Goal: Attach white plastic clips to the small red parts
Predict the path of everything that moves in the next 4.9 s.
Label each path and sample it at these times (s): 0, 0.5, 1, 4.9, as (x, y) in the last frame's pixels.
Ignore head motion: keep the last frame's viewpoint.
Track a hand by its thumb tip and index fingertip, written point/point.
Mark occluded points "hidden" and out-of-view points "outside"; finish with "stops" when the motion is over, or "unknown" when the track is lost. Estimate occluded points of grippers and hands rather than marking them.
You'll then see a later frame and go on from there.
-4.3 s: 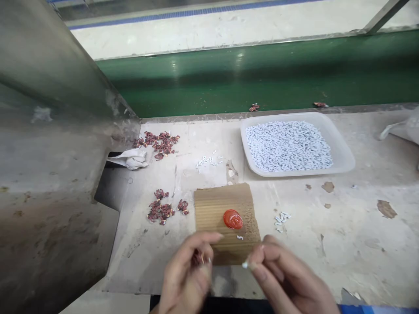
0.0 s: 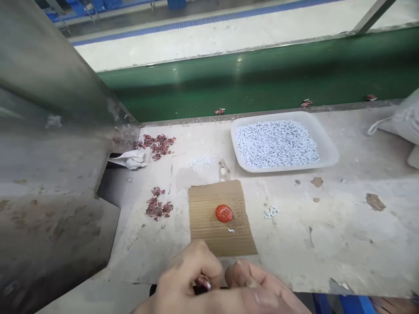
small red part: (203, 283) (188, 250) (179, 229) hidden
left hand: (249, 303)/(231, 302) (233, 306)/(246, 291) (183, 232)/(194, 226) (194, 251)/(208, 247)

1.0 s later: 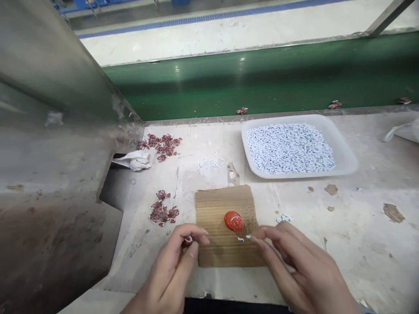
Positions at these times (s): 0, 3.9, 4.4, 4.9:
left hand: (193, 242)/(204, 235) (212, 271)/(227, 266) outside (188, 246)/(199, 228)

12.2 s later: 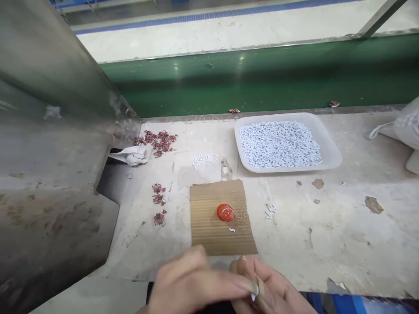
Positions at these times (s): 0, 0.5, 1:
left hand: (212, 287)/(225, 268) outside/(254, 300) (197, 252)/(205, 229)

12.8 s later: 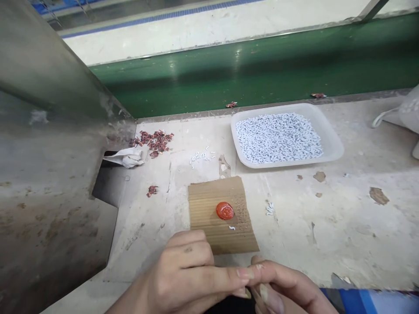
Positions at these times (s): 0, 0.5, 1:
left hand: (240, 285)/(256, 280) (250, 313)/(247, 304) (212, 255)/(213, 236)

